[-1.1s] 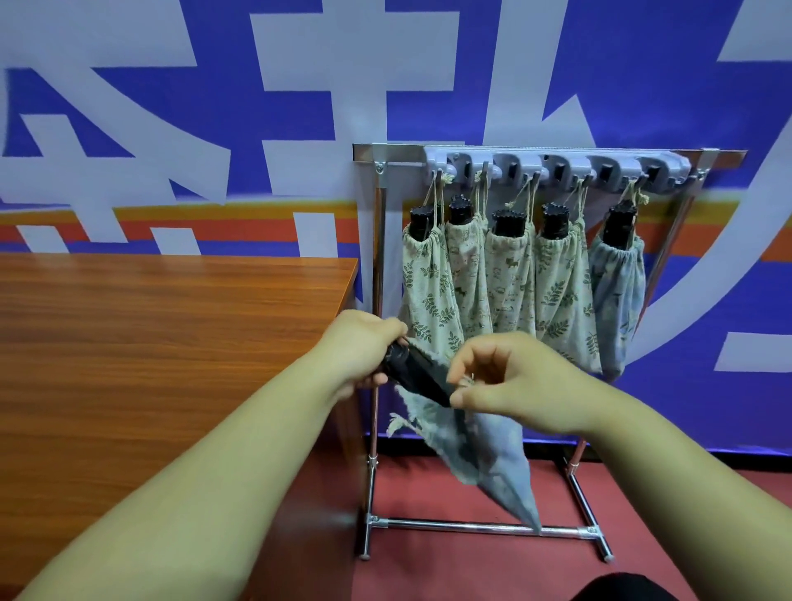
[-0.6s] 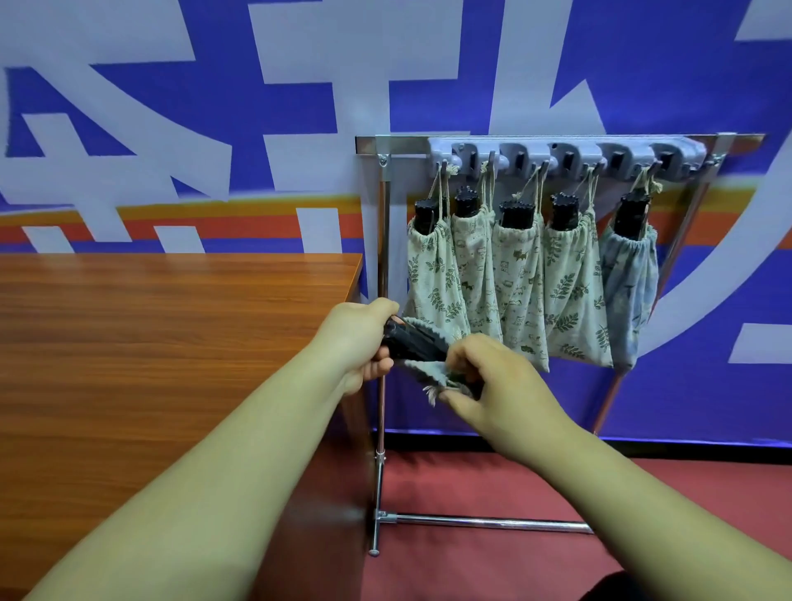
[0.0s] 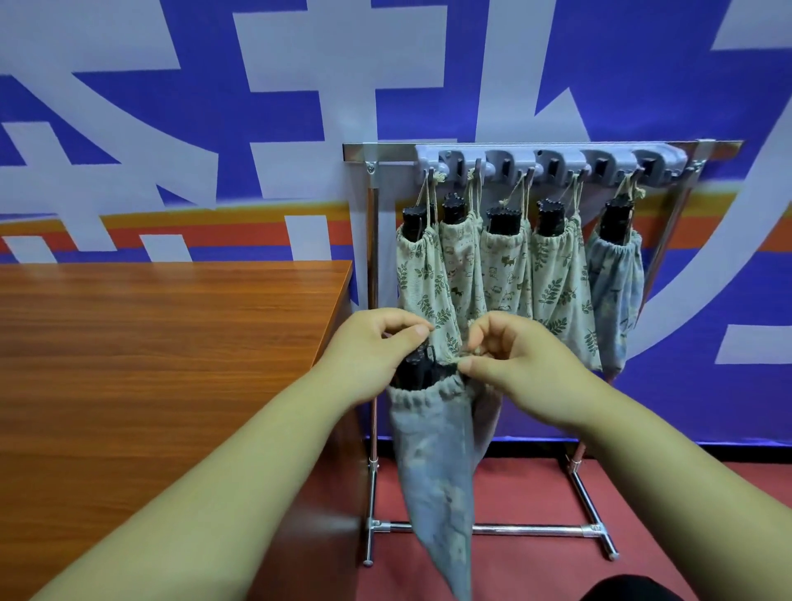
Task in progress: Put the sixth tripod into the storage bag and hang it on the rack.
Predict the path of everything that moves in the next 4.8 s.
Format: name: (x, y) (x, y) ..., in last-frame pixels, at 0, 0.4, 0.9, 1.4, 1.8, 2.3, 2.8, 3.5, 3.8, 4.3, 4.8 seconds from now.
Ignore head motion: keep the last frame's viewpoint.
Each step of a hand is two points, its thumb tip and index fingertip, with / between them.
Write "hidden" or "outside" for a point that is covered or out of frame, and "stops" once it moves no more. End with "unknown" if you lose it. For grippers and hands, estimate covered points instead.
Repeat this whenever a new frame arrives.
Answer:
black folded tripod: (421, 371) (426, 349) (422, 347) (420, 349) (447, 367) (606, 322) (749, 275) (688, 199) (673, 196) (659, 200) (674, 170)
blue floral drawstring bag: (438, 459) (500, 443) (488, 450) (485, 470) (493, 456) (682, 428) outside (765, 257) (737, 257) (702, 250) (700, 202)
left hand: (423, 326)/(436, 326) (459, 364)/(456, 354) (459, 366)/(443, 343) (456, 365)/(462, 360) (477, 334)/(466, 347) (623, 267)/(623, 279) (741, 230)/(751, 240) (706, 144)/(701, 152) (690, 157)/(679, 164) (681, 166)/(660, 174) (665, 128)/(650, 126)
right hand: (457, 366)/(470, 353) (474, 330)/(496, 320) (454, 338)/(477, 323) (457, 344)/(481, 320) (483, 403)/(512, 353) (622, 324)/(663, 307) (755, 268)/outside (709, 175)/(727, 175) (696, 180)/(711, 183) (684, 190)/(697, 191) (689, 142)/(701, 127)

